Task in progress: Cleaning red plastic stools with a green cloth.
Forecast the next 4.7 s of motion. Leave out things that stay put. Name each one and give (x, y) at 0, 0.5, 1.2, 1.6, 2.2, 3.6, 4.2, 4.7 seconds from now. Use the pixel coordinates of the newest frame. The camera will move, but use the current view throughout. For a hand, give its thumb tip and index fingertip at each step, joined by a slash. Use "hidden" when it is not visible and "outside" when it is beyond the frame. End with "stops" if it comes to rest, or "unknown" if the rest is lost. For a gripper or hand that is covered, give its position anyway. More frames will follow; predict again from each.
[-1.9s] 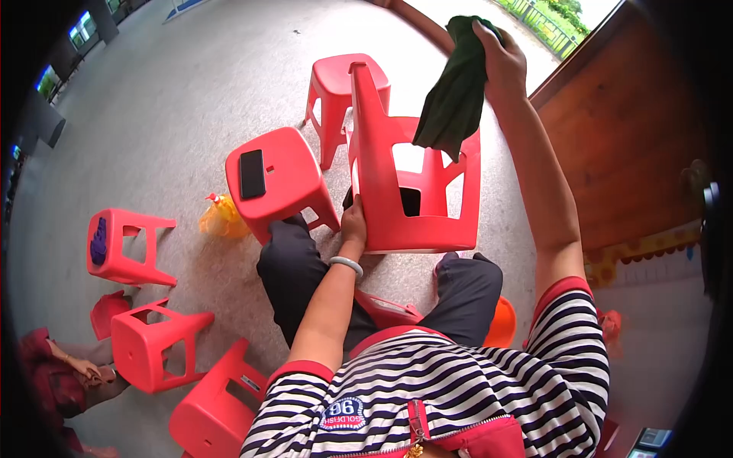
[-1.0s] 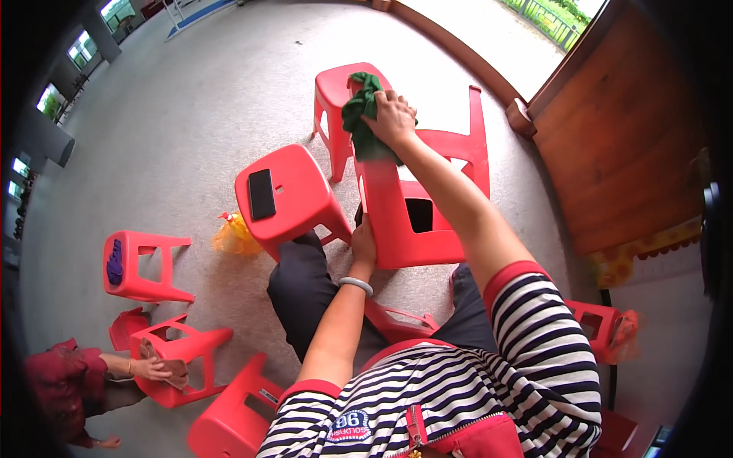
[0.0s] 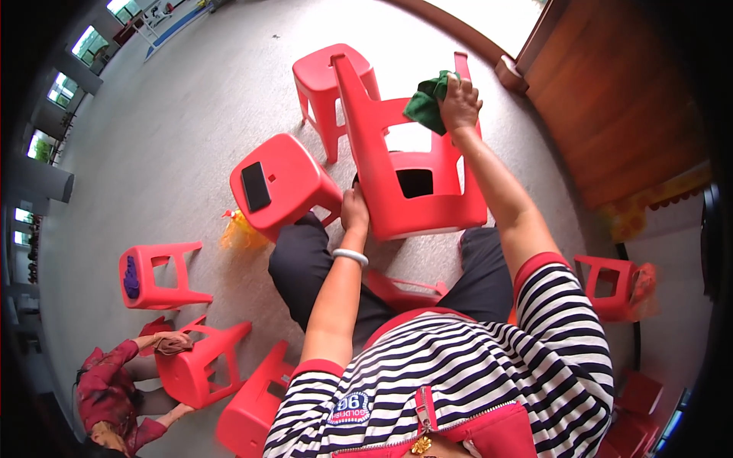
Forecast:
green cloth: (429, 103) (411, 103) (435, 105) (369, 100) (427, 104) (470, 151) (442, 93) (452, 178)
left hand: (357, 182)/(353, 192) (383, 156)/(334, 136) (383, 154)/(335, 135) (383, 156)/(335, 132) (382, 156)/(335, 132) (372, 152)/(328, 128) (370, 150)/(331, 123) (368, 146)/(331, 121)
right hand: (439, 96)/(448, 75) (420, 96)/(430, 76) (455, 99)/(453, 83) (381, 97)/(379, 83) (443, 97)/(447, 80) (457, 174)/(476, 145) (441, 80)/(458, 74) (430, 203)/(444, 178)

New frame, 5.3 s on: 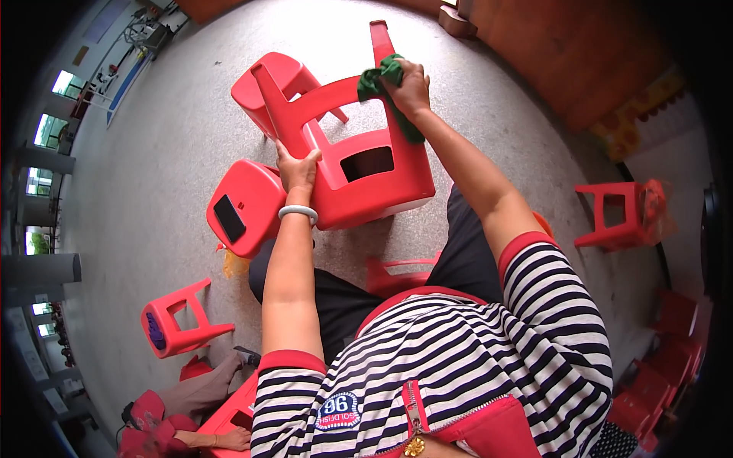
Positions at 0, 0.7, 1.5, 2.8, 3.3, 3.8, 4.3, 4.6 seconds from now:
green cloth: (383, 82) (399, 138) (394, 117) (379, 125) (395, 47) (386, 81) (394, 55) (391, 138)
red plastic stool: (355, 141) (349, 143) (344, 141) (341, 143) (339, 145) (335, 148) (339, 145) (342, 142)
left hand: (316, 151)/(275, 138) (315, 154)/(273, 141) (380, 164)/(372, 162) (374, 169)/(364, 182) (375, 179)/(363, 193) (370, 180)/(358, 196) (369, 178)/(360, 191) (362, 176)/(354, 187)
right hand: (380, 79)/(391, 59) (394, 143)/(403, 125) (390, 127)/(408, 108) (376, 142)/(388, 120) (391, 47)/(408, 39) (382, 83)/(399, 69) (384, 63)/(412, 52) (379, 161)/(406, 141)

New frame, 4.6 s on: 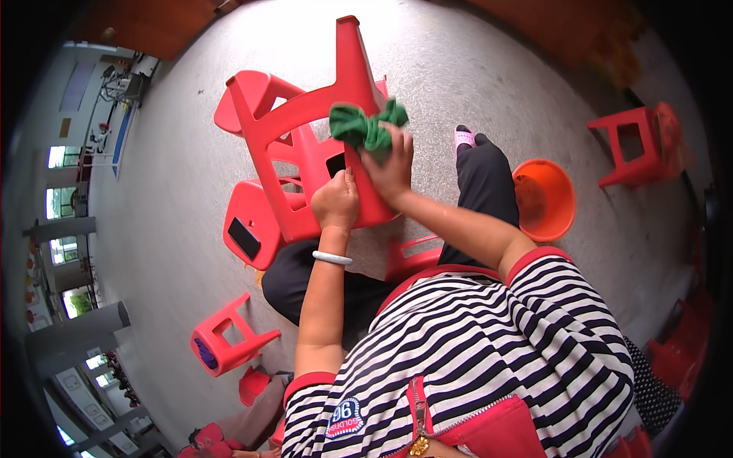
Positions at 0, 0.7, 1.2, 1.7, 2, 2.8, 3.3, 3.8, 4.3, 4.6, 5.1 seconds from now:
green cloth: (366, 126) (351, 52) (365, 123) (381, 123) (371, 166) (376, 167) (436, 141) (426, 137) (337, 184) (353, 181) (342, 209)
red plastic stool: (321, 143) (329, 148) (324, 153) (330, 146) (319, 153) (319, 150) (328, 148) (335, 151) (329, 149) (328, 150) (339, 134)
left hand: (349, 171)/(346, 183) (348, 175)/(343, 187) (347, 170)/(344, 185) (352, 162)/(349, 172) (347, 164)/(347, 172) (348, 160)/(348, 169) (313, 157)/(320, 168) (294, 202)/(311, 194) (295, 206)/(311, 192) (295, 209)/(310, 195) (292, 203)/(310, 192)
right hand: (361, 151)/(383, 124) (342, 57)/(372, 43) (357, 145)/(383, 119) (369, 141)/(402, 118) (369, 186)/(392, 153) (371, 188)/(394, 155) (426, 128)/(431, 126) (417, 138)/(431, 123) (345, 211)/(338, 184) (368, 194)/(352, 181) (336, 241)/(317, 230)

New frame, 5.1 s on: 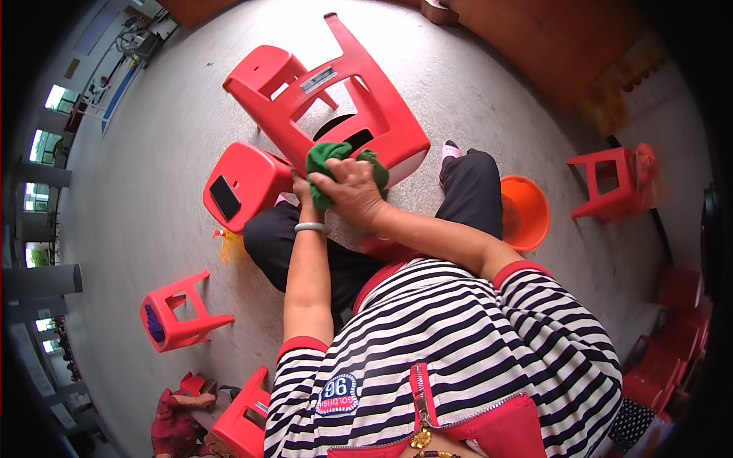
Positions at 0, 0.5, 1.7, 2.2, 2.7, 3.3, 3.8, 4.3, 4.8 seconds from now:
green cloth: (336, 166) (388, 130) (267, 107) (269, 101) (373, 66) (304, 90) (334, 67) (305, 141) (414, 103)
red plastic stool: (338, 114) (333, 125) (354, 136) (357, 135) (353, 131) (344, 132) stops
left hand: (278, 170)/(297, 164) (292, 165)/(309, 167) (306, 177)/(326, 177) (309, 176)/(326, 174) (302, 175)/(318, 174) (297, 175)/(314, 170) (298, 170)/(316, 170) (300, 172)/(313, 164) (292, 168)/(308, 166)
right hand: (322, 198)/(308, 180) (389, 150)/(387, 122) (271, 123)/(250, 110) (267, 125)/(249, 119) (364, 74)/(366, 49) (303, 113)/(284, 101) (324, 87)/(313, 67) (315, 171)/(291, 162) (407, 113)/(409, 81)

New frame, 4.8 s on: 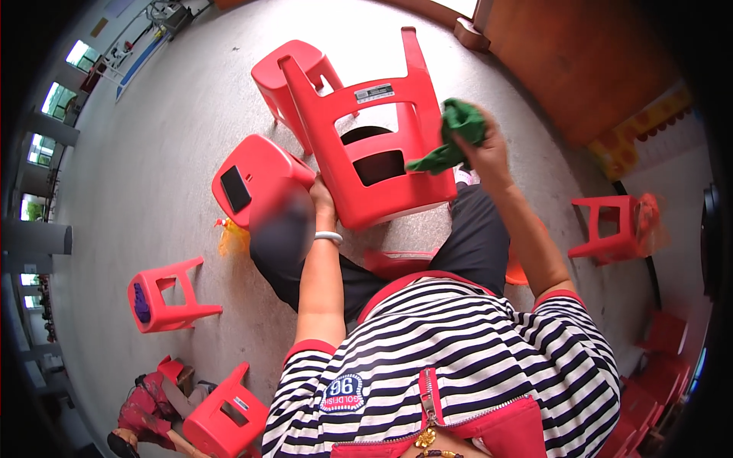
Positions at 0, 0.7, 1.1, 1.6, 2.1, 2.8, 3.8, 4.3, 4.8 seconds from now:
green cloth: (455, 133) (430, 147) (425, 132) (421, 62) (425, 121) (415, 68) (428, 143) (431, 45) (439, 147)
left hand: (315, 170)/(331, 171) (347, 136)/(296, 130) (335, 148)/(300, 124) (335, 146)/(300, 125) (335, 147)/(302, 123) (333, 150)/(300, 125) (336, 144)/(304, 121) stops
right hand: (446, 141)/(454, 110) (420, 175)/(427, 139) (413, 153)/(417, 122) (405, 78)/(415, 55) (413, 143)/(420, 113) (404, 83)/(406, 62) (412, 164)/(421, 132) (419, 54)/(436, 41) (424, 159)/(445, 135)

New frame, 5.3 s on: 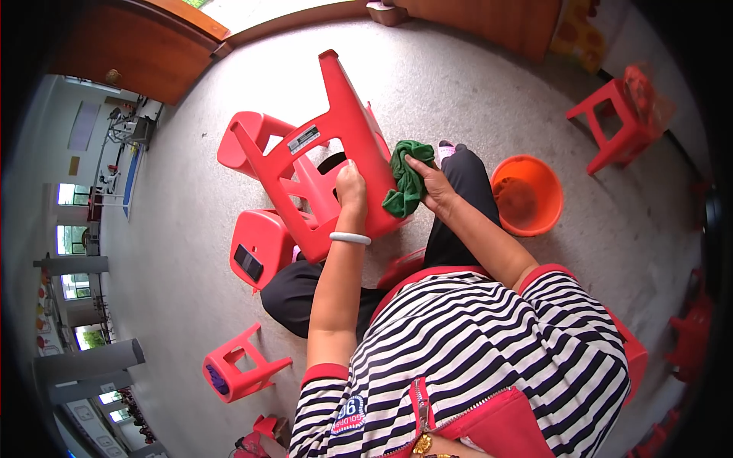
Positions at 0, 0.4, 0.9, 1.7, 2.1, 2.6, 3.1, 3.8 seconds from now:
green cloth: (408, 175) (438, 149) (386, 148) (344, 101) (330, 106) (260, 167) (256, 153) (326, 109)
red plastic stool: (326, 172) (336, 154) (350, 153) (353, 167) (339, 168) stops
left hand: (348, 159)/(360, 170) (308, 158)/(322, 151) (315, 183)/(329, 172) (303, 202)/(322, 193) (334, 187)/(300, 198) (337, 194)/(299, 200) (342, 190)/(301, 197) (332, 190)/(296, 196)
right hand: (407, 157)/(404, 153) (459, 125)/(441, 125) (379, 162)/(376, 133) (346, 101)/(328, 88) (333, 116)/(319, 93) (268, 180)/(249, 173) (265, 169)/(247, 161) (325, 127)/(315, 107)

